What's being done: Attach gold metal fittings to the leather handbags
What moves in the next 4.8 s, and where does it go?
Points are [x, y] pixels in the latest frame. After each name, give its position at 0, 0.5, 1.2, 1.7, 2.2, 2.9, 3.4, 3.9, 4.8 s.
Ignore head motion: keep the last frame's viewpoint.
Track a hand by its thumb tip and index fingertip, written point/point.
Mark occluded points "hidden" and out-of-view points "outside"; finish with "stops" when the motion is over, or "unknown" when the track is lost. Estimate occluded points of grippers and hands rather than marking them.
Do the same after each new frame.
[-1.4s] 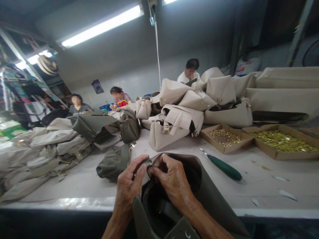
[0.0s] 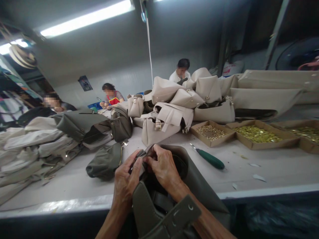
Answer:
olive green leather handbag: [172, 196] [169, 194] [165, 185] [165, 187] [168, 186] [144, 189] [125, 210] [125, 227] [139, 180]
left hand: [142, 158]/[140, 151] [141, 158]/[141, 152] [141, 158]/[144, 156] [144, 160]/[143, 158] [143, 156]/[145, 152] [143, 143]/[147, 140] [141, 184]/[144, 196] [127, 180]/[123, 197] [143, 161]/[141, 162]
right hand: [145, 159]/[150, 160] [148, 153]/[146, 151] [147, 155]/[144, 157] [149, 157]/[146, 158] [148, 154]/[146, 155] [153, 150]/[154, 133] [146, 176]/[145, 158] [137, 194]/[128, 174] [150, 151]/[146, 157]

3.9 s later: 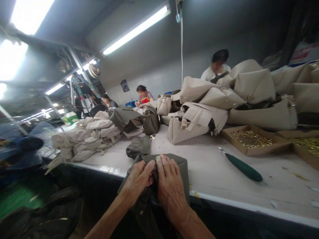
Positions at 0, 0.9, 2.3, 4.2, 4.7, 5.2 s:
olive green leather handbag: [152, 193] [163, 165] [154, 179] hidden hidden hidden
left hand: [156, 161]/[152, 173] [168, 152]/[166, 153] [162, 152]/[164, 158] unknown
right hand: [161, 175]/[156, 158] [174, 145]/[171, 149] [166, 150]/[163, 150] [249, 142]/[252, 141] [244, 141]/[246, 138] [212, 148]/[210, 149]

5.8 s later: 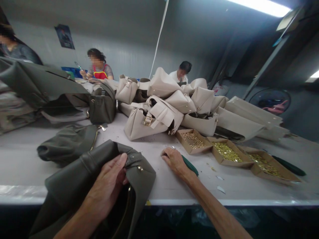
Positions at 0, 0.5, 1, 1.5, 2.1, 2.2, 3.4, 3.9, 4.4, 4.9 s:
olive green leather handbag: [102, 193] [94, 200] [90, 201] [87, 206] [84, 209] [84, 210] [84, 214] [87, 216] [87, 218] [85, 220]
small gold metal fitting: [155, 148] [138, 150] [129, 152] [127, 155] [125, 156] [125, 155] [124, 156] [126, 153] hidden hidden
left hand: [131, 155]/[130, 167] [128, 151]/[130, 163] [124, 150]/[130, 160] [121, 151]/[128, 162] [123, 152]/[128, 163] [123, 152]/[128, 161] [122, 153]/[129, 158] [121, 153]/[130, 156] [121, 155]/[130, 156] [124, 156]/[128, 160]
right hand: [163, 156]/[162, 157] [141, 149]/[142, 151] [133, 152]/[131, 156] [130, 155]/[127, 159] [127, 156]/[133, 159] [127, 153]/[133, 158] [128, 156]/[131, 160] [128, 154]/[131, 162] [130, 156]/[133, 161] [131, 156]/[135, 161]

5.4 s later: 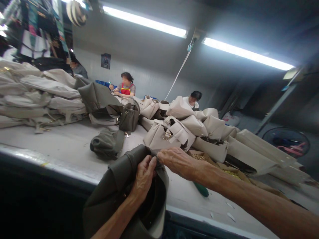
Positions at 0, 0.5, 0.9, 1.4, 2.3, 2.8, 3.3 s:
olive green leather handbag: [131, 196] [130, 196] [131, 198] [141, 191] [137, 192] [139, 189] [141, 190]
green-handled hand tool: [200, 188] [200, 188] [200, 188] [200, 188] [200, 188] [197, 177] [212, 178]
left hand: [158, 158]/[157, 164] [159, 159]/[158, 166] [157, 163]/[154, 171] [163, 162]/[160, 172] [158, 156]/[159, 157] [161, 150]/[154, 155] [164, 153]/[163, 155]
right hand: [166, 162]/[164, 166] [163, 156]/[167, 162] [175, 172]/[175, 173] [163, 182]/[167, 161] [167, 153]/[168, 165] [195, 176]/[195, 171] [205, 178]/[204, 169]

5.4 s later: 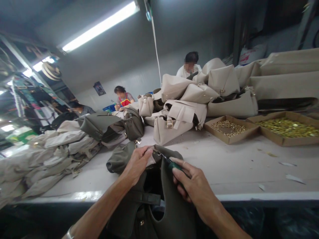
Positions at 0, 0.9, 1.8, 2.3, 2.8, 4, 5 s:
olive green leather handbag: [152, 196] [151, 191] [152, 196] [160, 207] [156, 210] [157, 201] [149, 189]
green-handled hand tool: [177, 168] [173, 165] [205, 162] [218, 158] [228, 163] stops
left hand: [156, 149]/[159, 150] [153, 148]/[156, 151] [147, 149]/[150, 142] [150, 173]/[151, 164] [141, 171]/[149, 175] unknown
right hand: [173, 166]/[170, 158] [168, 165]/[164, 155] [203, 156]/[196, 153] [207, 154]/[206, 145] [155, 188]/[148, 166] [174, 190]/[175, 166] [187, 148]/[187, 151]

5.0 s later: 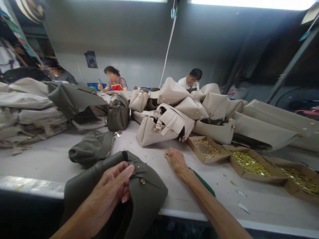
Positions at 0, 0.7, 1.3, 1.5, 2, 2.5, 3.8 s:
olive green leather handbag: [117, 199] [111, 211] [101, 215] [100, 217] [105, 210] [109, 210] [109, 196]
small gold metal fitting: hidden [135, 165] [131, 163] [133, 165] [131, 159] [135, 160] [131, 153]
left hand: [138, 167]/[133, 177] [132, 163]/[132, 175] [128, 161]/[129, 173] [128, 162]/[130, 173] [129, 160]/[130, 169] [131, 159]/[132, 169] [128, 155]/[130, 162]
right hand: [166, 155]/[165, 158] [137, 165]/[132, 169] [135, 165]/[128, 167] [136, 164]/[131, 165] [131, 160]/[137, 163] [137, 162]/[141, 168] [133, 156]/[136, 161]

